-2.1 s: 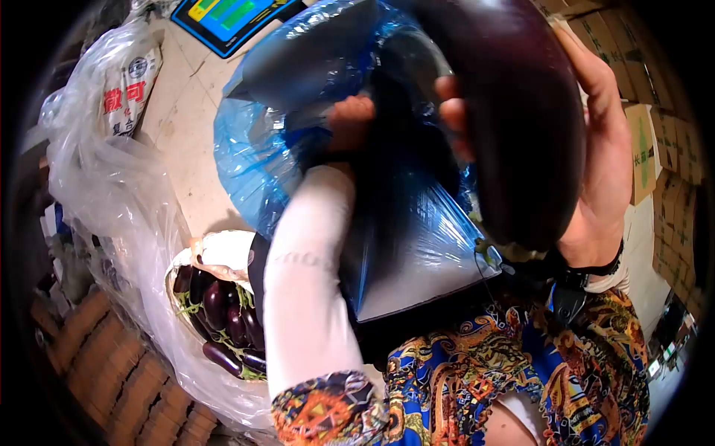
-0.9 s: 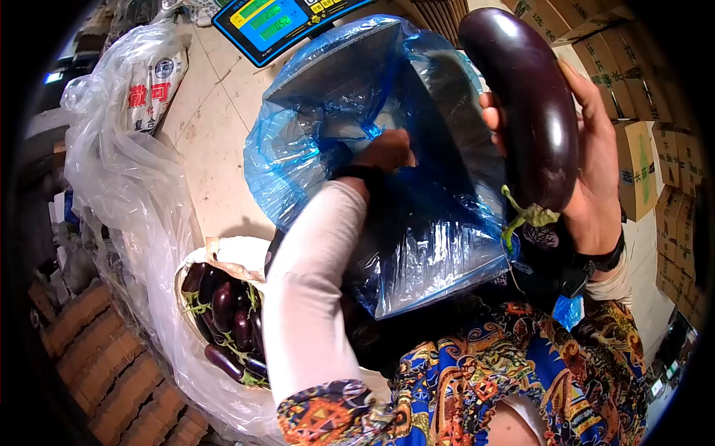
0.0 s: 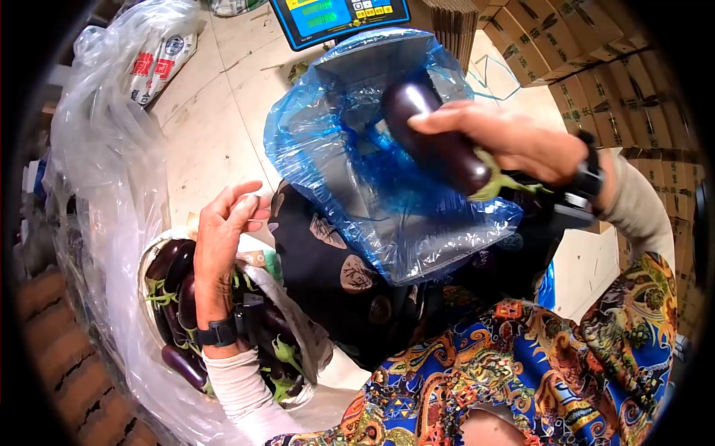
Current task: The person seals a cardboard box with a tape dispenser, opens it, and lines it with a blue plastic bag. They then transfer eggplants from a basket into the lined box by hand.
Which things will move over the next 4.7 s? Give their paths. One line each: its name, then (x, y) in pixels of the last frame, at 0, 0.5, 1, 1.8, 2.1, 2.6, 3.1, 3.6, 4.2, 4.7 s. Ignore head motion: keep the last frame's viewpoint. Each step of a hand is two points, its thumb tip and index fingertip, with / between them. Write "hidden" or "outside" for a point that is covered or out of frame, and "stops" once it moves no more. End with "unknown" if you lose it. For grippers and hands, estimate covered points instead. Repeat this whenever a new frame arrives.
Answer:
purple eggplant: (436, 134) (372, 141) hidden hidden hidden hidden hidden hidden hidden (372, 128)
purple eggplant: (184, 366) (184, 366) (184, 366) (128, 371) (113, 312) (282, 191) (344, 174) (367, 151) (397, 132) (397, 123)
left hand: (251, 195)/(259, 186) (271, 227)/(276, 219) (199, 324)/(188, 312) (158, 385)/(134, 394) (143, 394)/(130, 331) (217, 268)/(315, 219) (400, 259)/(353, 187) (427, 224)/(381, 145) (279, 205)/(293, 181) (265, 206)/(276, 191)
right hand: (415, 124)/(421, 131) (363, 162)/(360, 154) (381, 165)/(375, 163) (373, 166)/(384, 149) (334, 209)/(330, 193) (342, 170)/(264, 137) (368, 163)/(324, 109) (368, 147)/(363, 126) (380, 121)/(389, 130) (395, 143)/(414, 126)

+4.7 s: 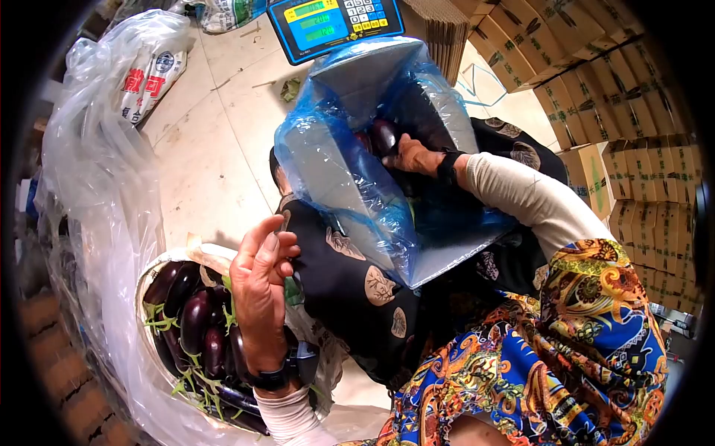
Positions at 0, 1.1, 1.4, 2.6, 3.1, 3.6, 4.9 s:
dark purple eggplant: (261, 320) (261, 320) (260, 306) (426, 209) (391, 200) (420, 209) hidden
dark purple eggplant: (238, 399) (238, 399) (238, 399) (238, 399) (238, 399) (238, 399) (218, 404)
left hand: (270, 234)/(279, 218) (242, 335)/(219, 323) (242, 296)/(233, 280) (199, 169)/(226, 166) (231, 231)/(241, 221) (182, 363)/(184, 351) (208, 421)/(201, 399)
right hand: (384, 161)/(401, 142) (383, 186)/(369, 169) (388, 218)/(373, 198) (397, 189)/(389, 188) (364, 185)/(384, 168) (376, 195)/(378, 180) (376, 208)/(371, 195)

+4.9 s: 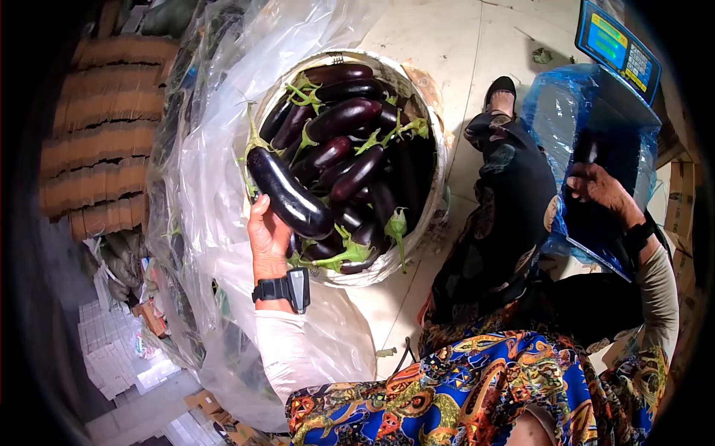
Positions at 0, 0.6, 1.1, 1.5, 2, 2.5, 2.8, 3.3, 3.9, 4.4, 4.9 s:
dark purple eggplant: (289, 193) (603, 170) (611, 203) (577, 187) (583, 199) (581, 191) (582, 197) stops
purple eggplant: (357, 174) (357, 174) (368, 164) (354, 167) (427, 194) hidden hidden hidden hidden hidden hidden
purple eggplant: (322, 157) (322, 157) (322, 157) (322, 157) (322, 157) (322, 157) (322, 157) (322, 157) (322, 157) (315, 152) (332, 111)
left hand: (263, 196)/(276, 176) (589, 168)/(583, 141) (370, 173)/(357, 148) (334, 145)/(343, 137) (424, 170)/(436, 158) unknown
right hand: (573, 182)/(568, 174) (627, 160)/(613, 140) (622, 182)/(613, 172) (574, 187)/(582, 169) (594, 191)/(597, 181) (594, 200)/(591, 180) (585, 217)/(580, 194) (588, 195)/(584, 180) (589, 198)/(586, 189) (593, 198)/(592, 185) (634, 163)/(631, 150)

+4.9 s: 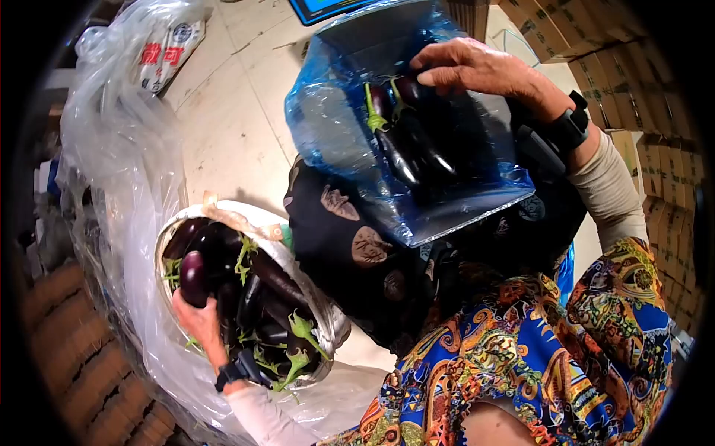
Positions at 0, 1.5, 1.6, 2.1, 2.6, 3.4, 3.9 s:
purple eggplant: (194, 281) (410, 122) (406, 119) (419, 98) stops
left hand: (208, 295)/(181, 286) (438, 133)/(411, 101) (444, 158)/(429, 147) (193, 307)/(183, 304) (198, 273)/(182, 258) (198, 265)/(179, 254) (195, 233)/(179, 221)
right hand: (421, 82)/(416, 65) (411, 86)/(406, 68) (411, 103)/(398, 82) (434, 114)/(415, 96) (431, 118)/(415, 106) (428, 125)/(413, 111) (430, 127)/(412, 116)

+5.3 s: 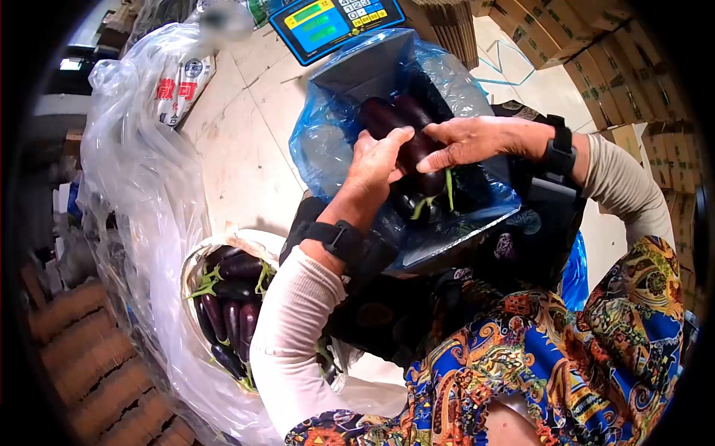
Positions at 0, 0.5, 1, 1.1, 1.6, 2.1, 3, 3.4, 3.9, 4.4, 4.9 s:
slender dark eggplant: (259, 319) (259, 319) (259, 319) (259, 319) (259, 319) (266, 314) (187, 256) (372, 135) (366, 169) (368, 159) (368, 159)
left hand: (406, 126)/(395, 135) (396, 129)/(373, 128) (378, 159)/(386, 144) (226, 201)/(235, 181) (234, 358)/(232, 355) (277, 322)/(261, 304) (161, 251)/(182, 233) (370, 111)/(335, 70) (375, 156)/(369, 141) (380, 153)/(371, 122) (357, 153)/(345, 123)
right hand: (422, 170)/(435, 146) (434, 165)/(400, 126) (431, 162)/(410, 130) (429, 161)/(405, 130) (440, 152)/(421, 129) (439, 149)/(424, 127) (427, 129)/(415, 108) (426, 165)/(398, 140) (430, 183)/(399, 162) (452, 123)/(440, 100) (452, 130)/(440, 106)

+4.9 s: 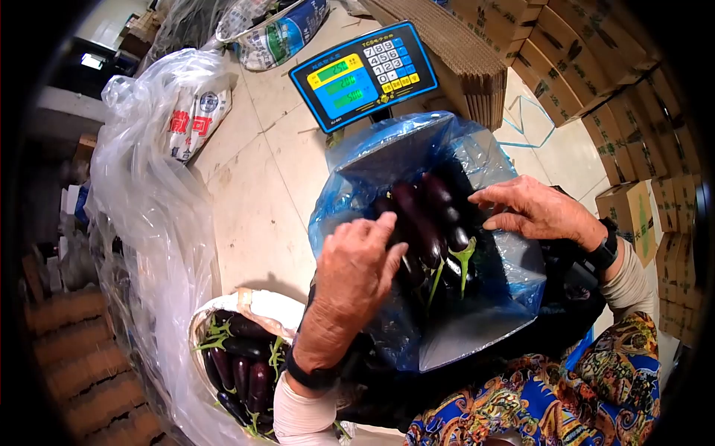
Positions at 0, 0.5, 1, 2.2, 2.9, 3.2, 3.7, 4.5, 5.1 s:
purple eggplant: (317, 381) (317, 381) (317, 381) (296, 387) (439, 260) (452, 260) (467, 260) (475, 250) (477, 241)
left hand: (401, 247)/(391, 215) (238, 352)/(235, 337) (269, 431)/(264, 424) (269, 383)/(267, 376) (447, 225)/(430, 208) (461, 229)/(436, 212) (474, 249)/(449, 227) (206, 371)/(203, 360) (246, 403)/(244, 400)
right hand: (489, 227)/(478, 198) (483, 222)/(468, 196) (471, 213)/(458, 193) (476, 218)/(465, 197) (472, 211)/(466, 188) (469, 215)/(463, 194) (465, 218)/(452, 194) (476, 219)/(458, 205) (463, 212)/(453, 199)

